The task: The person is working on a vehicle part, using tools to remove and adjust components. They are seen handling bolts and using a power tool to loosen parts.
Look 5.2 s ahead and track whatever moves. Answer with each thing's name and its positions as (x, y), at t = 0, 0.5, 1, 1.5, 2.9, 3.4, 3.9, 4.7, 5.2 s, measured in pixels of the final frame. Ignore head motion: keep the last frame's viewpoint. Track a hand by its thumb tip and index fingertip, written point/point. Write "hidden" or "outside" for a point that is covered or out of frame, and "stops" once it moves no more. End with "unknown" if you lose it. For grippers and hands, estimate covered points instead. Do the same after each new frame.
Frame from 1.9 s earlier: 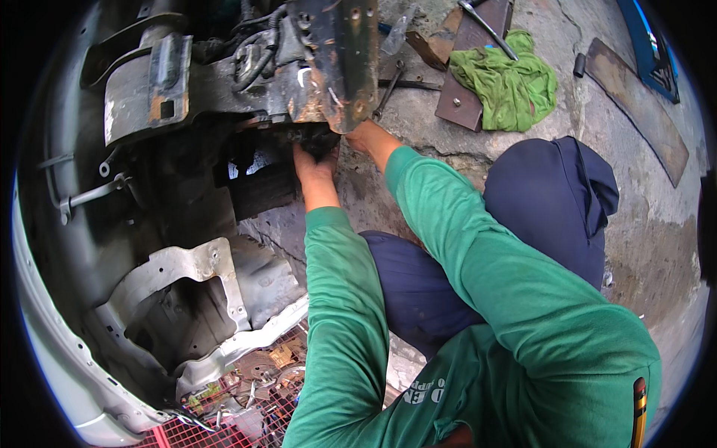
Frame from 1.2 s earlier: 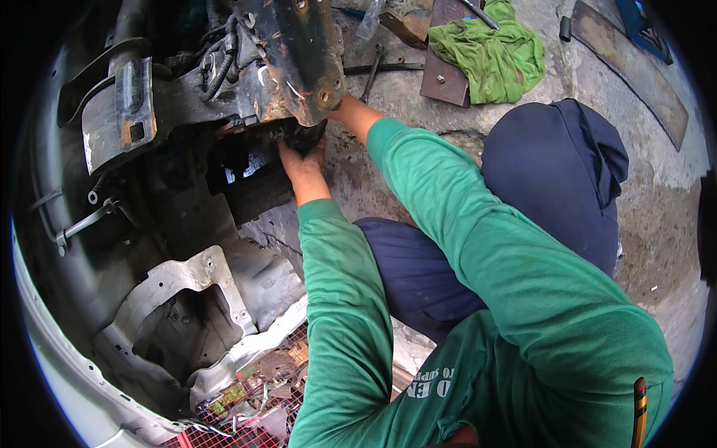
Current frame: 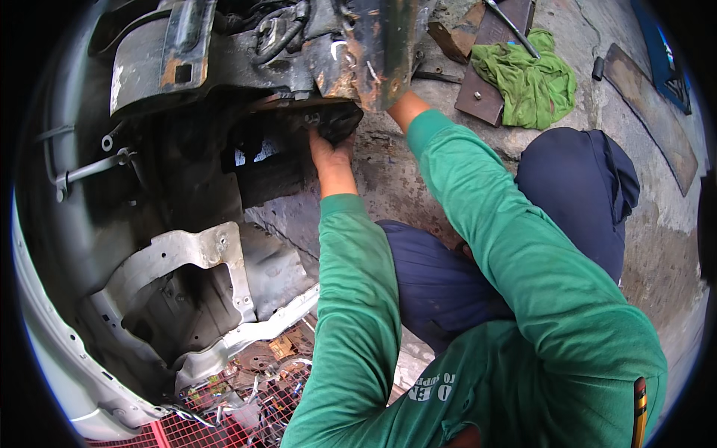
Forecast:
right hand: (357, 49)/(347, 40) (363, 58)/(355, 50) (359, 55)/(346, 51) (358, 49)/(344, 45) (351, 53)/(338, 48) (359, 51)/(348, 46) (343, 99)/(340, 93) (338, 105)/(336, 97) (338, 107)/(336, 96)

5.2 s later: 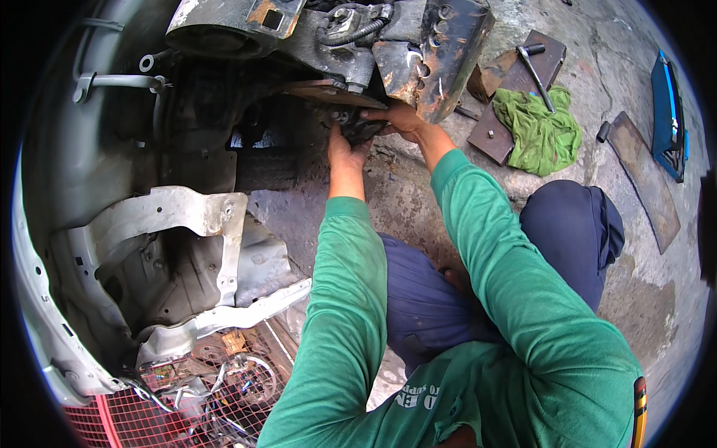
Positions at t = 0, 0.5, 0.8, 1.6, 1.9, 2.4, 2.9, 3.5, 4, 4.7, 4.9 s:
left hand: (331, 118)/(346, 112) (329, 123)/(345, 124) (295, 131)/(317, 125) (286, 129)/(316, 107) (288, 128)/(318, 109) (290, 124)/(332, 104) (291, 125)/(333, 106) (312, 126)/(332, 104) stops

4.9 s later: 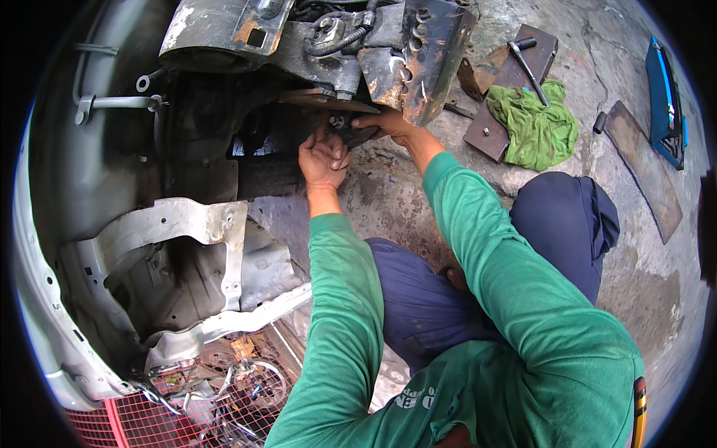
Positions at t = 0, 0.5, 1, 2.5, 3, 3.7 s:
left hand: (308, 135)/(329, 110) (308, 131)/(330, 109) (305, 133)/(326, 109) (301, 134)/(319, 114) (319, 126)/(341, 117) (323, 125)/(338, 115)

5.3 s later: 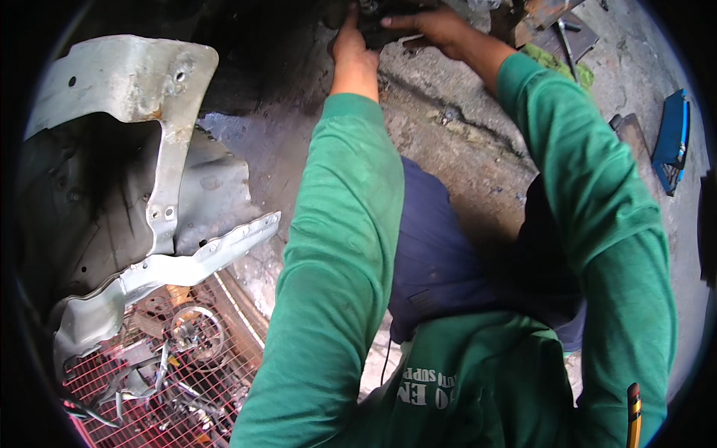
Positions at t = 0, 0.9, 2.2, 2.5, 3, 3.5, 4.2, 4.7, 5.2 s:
left hand: (345, 6)/(360, 4) (345, 5)/(356, 10) (343, 1)/outside outside outside/(370, 9) outside/(365, 2) outside outside (336, 4)/(354, 2)
right hand: (377, 25)/(382, 10) (377, 21)/(385, 4) (369, 16)/(370, 20) (371, 11)/(371, 9) (397, 16)/(391, 12) (384, 20)/(380, 15) (386, 19)/(383, 13) (374, 16)/(374, 18) (369, 17)/(369, 16)

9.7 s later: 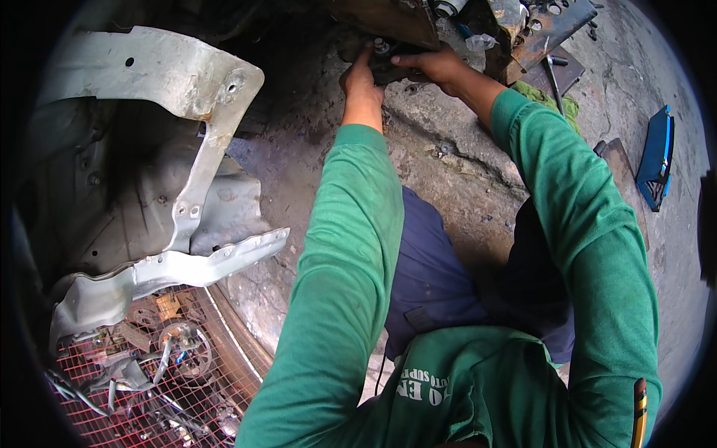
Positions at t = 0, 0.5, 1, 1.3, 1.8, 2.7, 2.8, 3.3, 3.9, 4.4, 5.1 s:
black metal mounting bracket: (388, 64) (385, 65) (386, 63) (389, 63) (397, 63) (374, 67) (373, 68) (382, 67) (386, 63) stops
left hand: (363, 44)/(368, 46) (365, 42)/(365, 47) (360, 43)/(363, 44) (365, 43)/(368, 44) (377, 42)/(373, 45) (353, 49)/(361, 52) (350, 50)/(356, 54) (353, 45)/(359, 41) (364, 43)/(363, 49) (372, 43)/(370, 50) (365, 44)/(366, 49)

